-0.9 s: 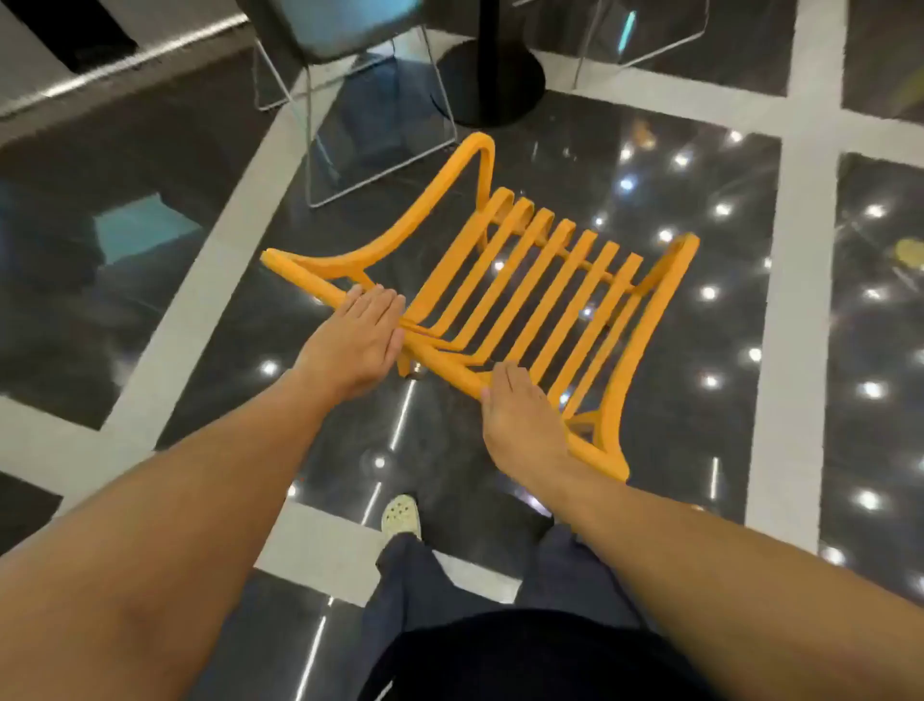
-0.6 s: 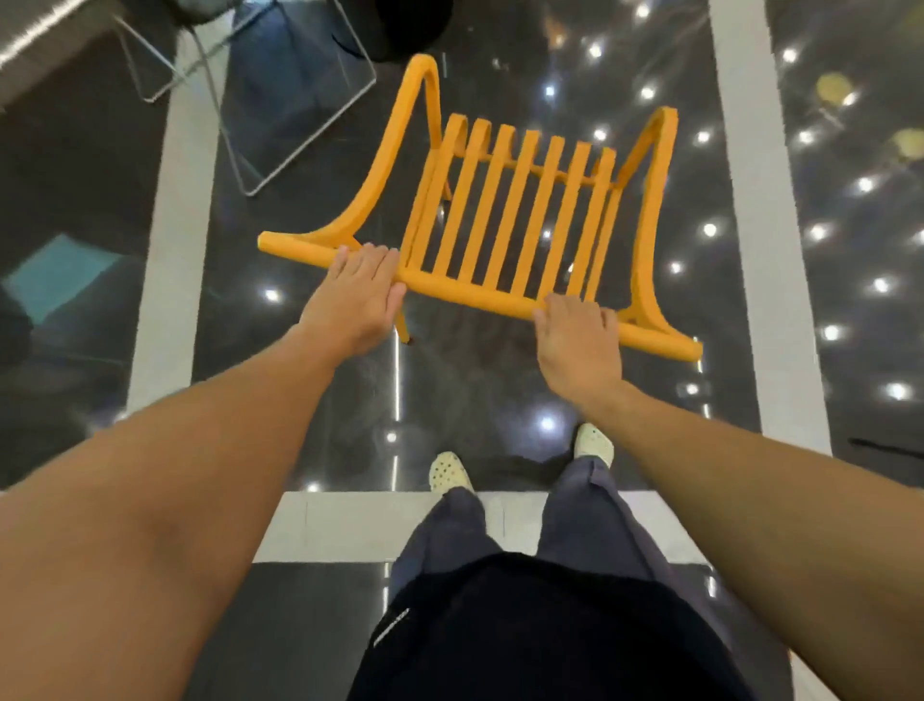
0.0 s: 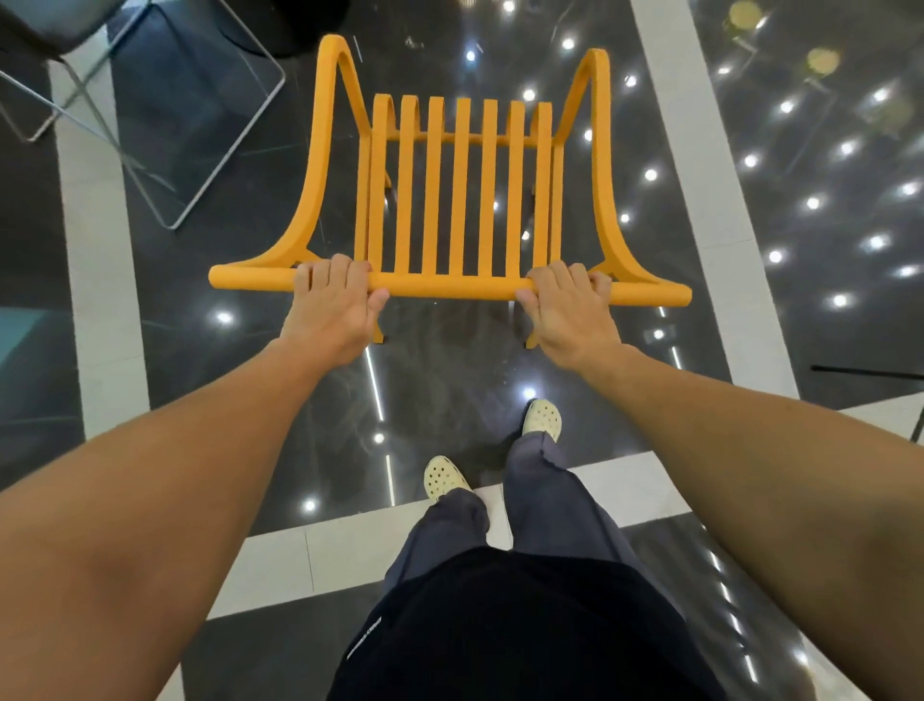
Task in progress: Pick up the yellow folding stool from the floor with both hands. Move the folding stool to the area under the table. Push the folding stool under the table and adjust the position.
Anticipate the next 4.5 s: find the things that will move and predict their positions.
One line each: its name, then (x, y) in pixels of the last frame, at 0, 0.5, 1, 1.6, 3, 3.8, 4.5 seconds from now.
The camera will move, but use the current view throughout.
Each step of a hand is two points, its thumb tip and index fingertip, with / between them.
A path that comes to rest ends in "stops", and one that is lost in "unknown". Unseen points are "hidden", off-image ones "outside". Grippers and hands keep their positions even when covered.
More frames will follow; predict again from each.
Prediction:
yellow slatted chair: (458, 202) (489, 55) outside outside outside outside outside
left hand: (378, 293)/(353, 280) (437, 151)/(407, 157) (430, 2)/(401, 18) outside outside outside outside
right hand: (525, 288)/(534, 286) (565, 140)/(574, 139) outside outside outside outside outside

